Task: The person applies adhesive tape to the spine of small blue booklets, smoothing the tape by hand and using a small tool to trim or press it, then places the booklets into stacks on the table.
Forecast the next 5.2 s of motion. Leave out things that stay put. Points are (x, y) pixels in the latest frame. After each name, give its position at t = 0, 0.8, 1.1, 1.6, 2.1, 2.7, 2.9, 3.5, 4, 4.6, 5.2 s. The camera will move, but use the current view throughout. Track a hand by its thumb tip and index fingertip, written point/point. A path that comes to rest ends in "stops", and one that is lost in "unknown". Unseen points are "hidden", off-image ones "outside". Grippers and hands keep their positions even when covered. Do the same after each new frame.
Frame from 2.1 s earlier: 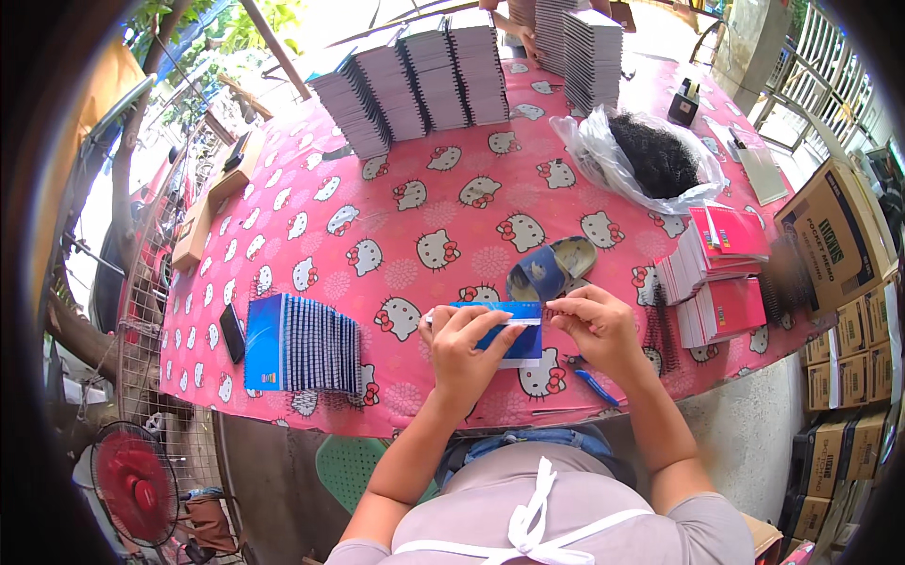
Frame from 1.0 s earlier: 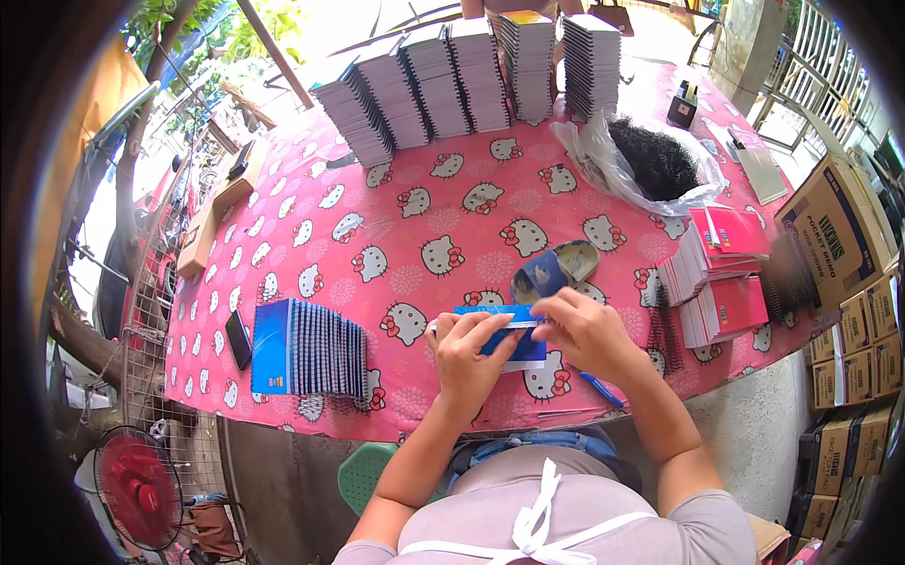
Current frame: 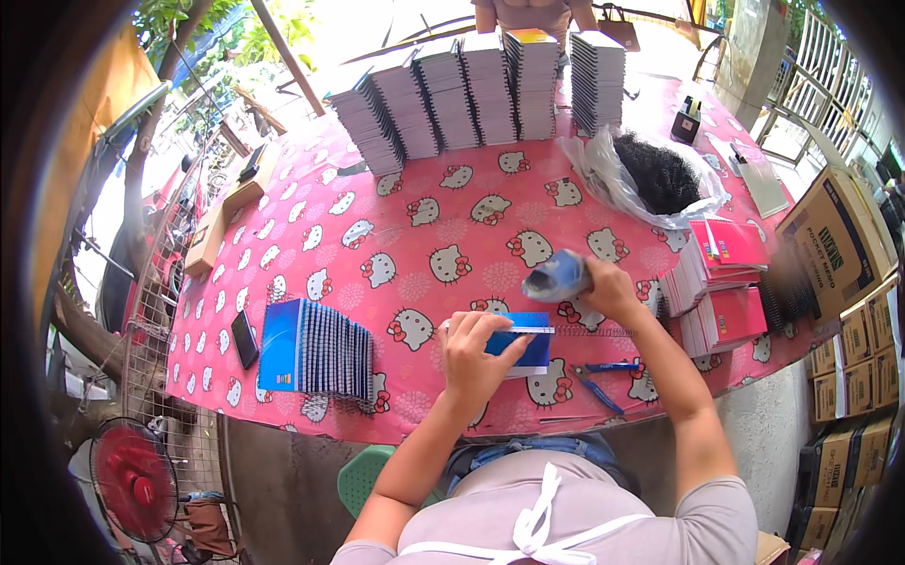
blue slide sandal: (559, 277) (554, 296) (505, 292) (557, 295) stops
blue-handled pliers: (595, 379) (595, 379) (595, 379) (595, 379) (539, 401) (599, 374) (601, 383) stops
small blue booklet: (503, 332) (504, 350) (504, 343) (484, 321) (500, 341) (253, 385) (286, 343) (276, 335) stops
small blue booklet: hidden hidden hidden (528, 340) (528, 340) (528, 340) (508, 338) (475, 349) (488, 345) stops
black spiral binding coil: (587, 332) (531, 340) (523, 336) (510, 324) (520, 344) (256, 382) (266, 369) (295, 335) stops
black spiral binding coil: hidden hidden hidden hidden hidden hidden hidden hidden (660, 313) (565, 345) (571, 349)
left hand: (525, 339)/(507, 326) (471, 336)/(461, 316) (466, 340)/(459, 319) (495, 366)/(486, 361) (501, 378)/(501, 376) (202, 342)/(192, 317) (304, 303)/(299, 268) (472, 355)/(429, 318) (515, 350)/(510, 333) (519, 353)/(507, 339) (507, 355)/(497, 341)
right hand: (578, 288)/(581, 261) (550, 305)/(538, 282) (529, 307)/(520, 282) (589, 382)/(599, 348) (541, 414)/(541, 389) (587, 368)/(598, 345) (546, 331)/(556, 322) (501, 359)/(508, 340) (654, 321)/(657, 312) (551, 353)/(545, 338) (551, 332)/(554, 300)

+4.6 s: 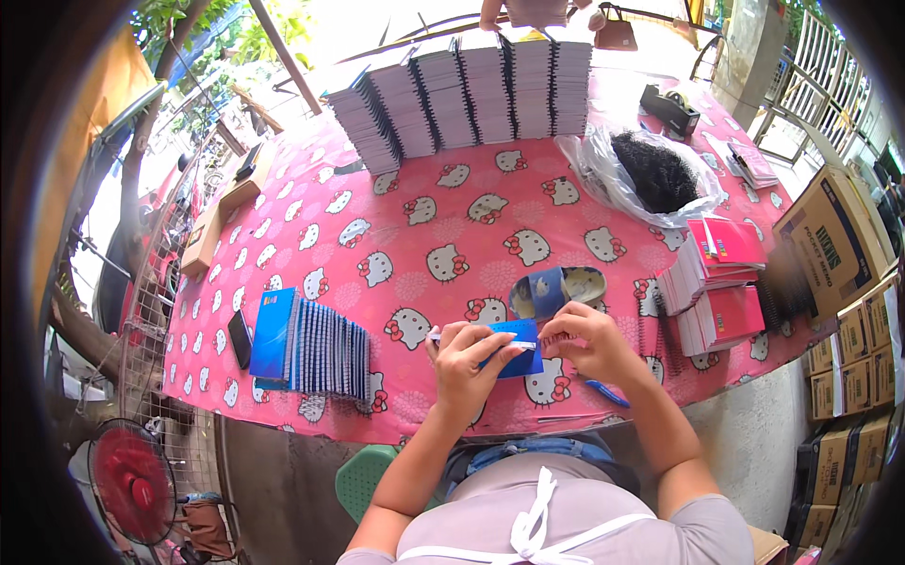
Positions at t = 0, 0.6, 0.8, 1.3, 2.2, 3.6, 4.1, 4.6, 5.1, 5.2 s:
blue slide sandal: (557, 292) (557, 292) (559, 282) (554, 303) (534, 279) stops
small blue booklet: (488, 346) (486, 346) (495, 341) (501, 346) (489, 333) (273, 344) stops
small blue booklet: hidden hidden hidden hidden (475, 364) (475, 364) (475, 364) (489, 334) (476, 333) (478, 334)
black spiral binding coil: (563, 342) (568, 345) (582, 347) (560, 346) (500, 324) (292, 344) stops
black spiral binding coil: hidden hidden hidden hidden hidden hidden hidden hidden (576, 320) (562, 332)
left hand: (517, 349)/(505, 335) (504, 352)/(495, 338) (516, 344)/(504, 328) (517, 348)/(504, 327) (473, 350)/(462, 337) (248, 355)/(244, 350) (238, 417)/(232, 399) (483, 351)/(470, 320) (511, 341)/(504, 328) (513, 342)/(504, 329)
right hand: (549, 350)/(542, 334) (548, 329)/(551, 297) (582, 303)/(584, 269) (574, 322)/(566, 302) (587, 344)/(587, 305) (412, 280)/(415, 275) (404, 291)/(415, 256) (518, 339)/(528, 329) (581, 330)/(580, 312) (554, 344)/(551, 324)

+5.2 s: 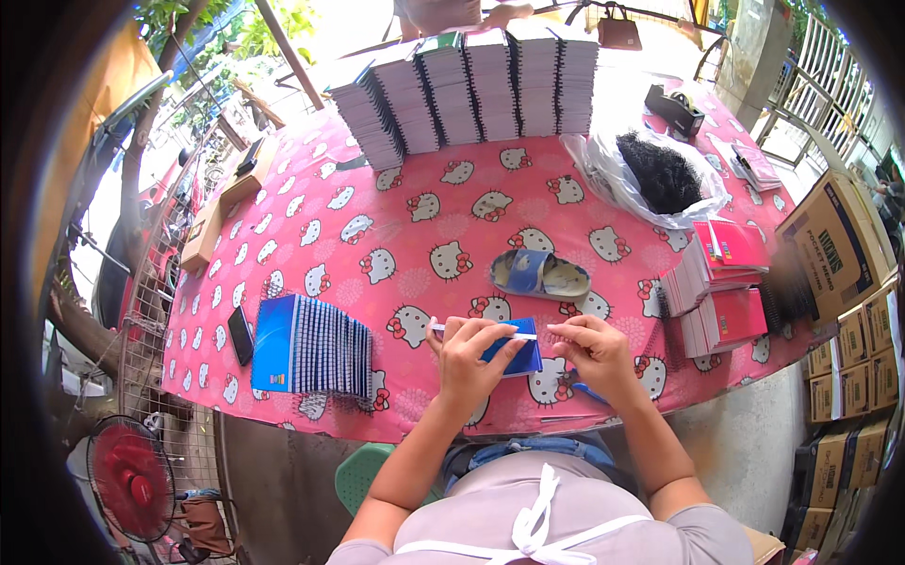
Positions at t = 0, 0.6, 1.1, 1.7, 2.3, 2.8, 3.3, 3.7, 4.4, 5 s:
blue slide sandal: (540, 275) (540, 275) (533, 269) (543, 293) (511, 293) (576, 297) stops
blue-handled pliers: (584, 387) (584, 387) (584, 387) (584, 387) (584, 387) (581, 385) (538, 402) (519, 401) (590, 373) (604, 377)
small blue booklet: (485, 333) (486, 335) (487, 339) (495, 336) (491, 347) (488, 335) (491, 340) (487, 340) (236, 361) (276, 340)
small blue booklet: hidden hidden hidden hidden hidden (509, 360) (509, 360) (509, 360) (509, 360) (495, 342)
black spiral binding coil: (568, 332) (563, 338) (578, 345) (542, 341) (501, 328) (513, 324) (500, 342) (502, 342) (237, 353) (296, 340)
left hand: (519, 341)/(510, 328) (515, 342)/(506, 326) (520, 347)/(503, 332) (511, 341)/(498, 311) (456, 338)/(450, 316) (503, 372)/(499, 362) (487, 373)/(474, 367) (487, 376)/(483, 369) (182, 335)/(179, 326) (440, 349)/(429, 308)
right hand: (561, 343)/(557, 324) (536, 337)/(545, 323) (558, 291)/(564, 269) (577, 303)/(567, 284) (542, 295)/(528, 274) (583, 393)/(590, 361) (536, 407)/(540, 374) (522, 404)/(528, 369) (568, 359)/(583, 337) (526, 333)/(537, 324)

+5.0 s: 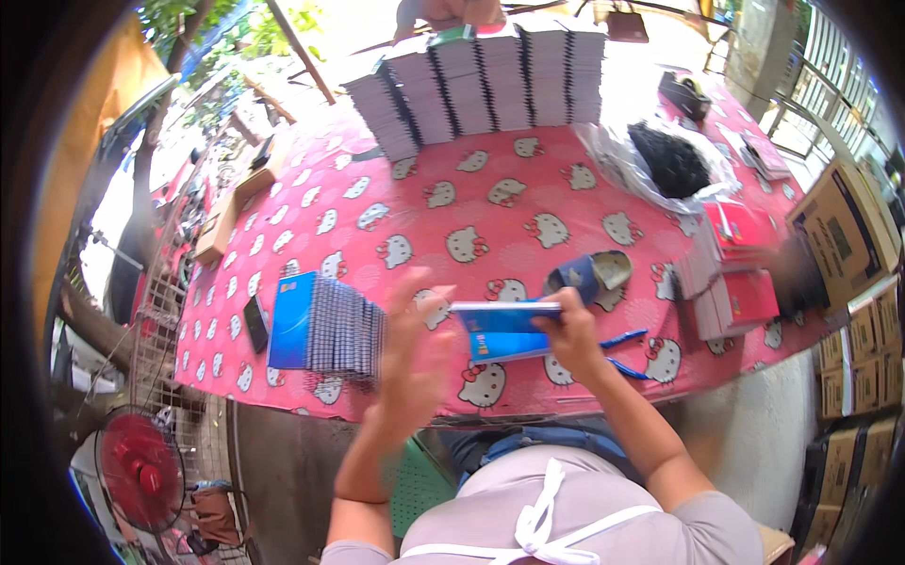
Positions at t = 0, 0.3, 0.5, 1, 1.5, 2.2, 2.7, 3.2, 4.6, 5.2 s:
blue slide sandal: (588, 277) (588, 277) (588, 277) (588, 277) (588, 277) (616, 285) (562, 270) (548, 265) stops
blue-handled pliers: (619, 356) (619, 356) (619, 356) (619, 356) (619, 356) (619, 356) (619, 356) (619, 356) (599, 371) (598, 372)
small blue booklet: (506, 315) (507, 326) (501, 318) (496, 320) (492, 326) (504, 319) (501, 320) (503, 327) (278, 296) (283, 322)
small blue booklet: (506, 343) (506, 343) (506, 343) (506, 343) (506, 343) (506, 343) (506, 343) (506, 343) (506, 343) (531, 327)
black spiral binding coil: hidden hidden (665, 284) (576, 321) (569, 326) (594, 323) (578, 314) (531, 304) (241, 281) (304, 321)
left hand: (453, 326)/(441, 284) (516, 330)/(520, 319) (520, 326)/(522, 312) (523, 328)/(518, 316) (522, 334)/(515, 317) (536, 322)/(523, 309) (532, 327)/(517, 297) (483, 317)/(475, 294) (247, 341)/(256, 357) (326, 363)/(276, 349)
right hand: (538, 315)/(548, 306) (635, 291)/(655, 285) (659, 292)/(670, 286) (563, 324)/(560, 308) (539, 332)/(545, 314) (589, 295)/(584, 272) (580, 290)/(571, 266) (544, 283)/(531, 264) (596, 376)/(603, 350) (559, 309)/(569, 293)

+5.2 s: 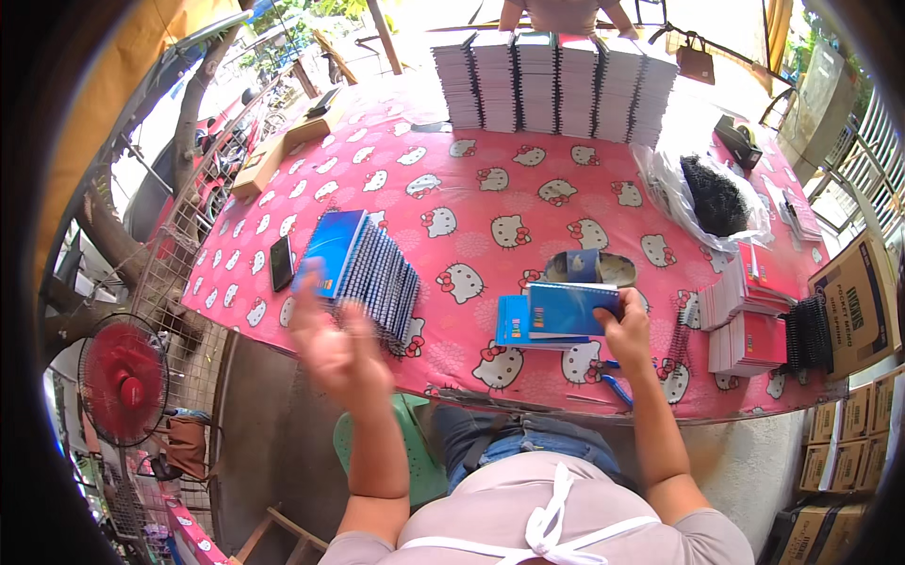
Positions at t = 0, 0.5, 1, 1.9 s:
small blue booklet: (573, 311) (562, 311) (546, 298) (550, 293)
black spiral binding coil: (679, 343) (679, 343) (679, 343) (617, 315)
left hand: (369, 296)/(321, 270) (498, 314)/(468, 281) (556, 317)/(554, 298) (572, 319)/(561, 303)

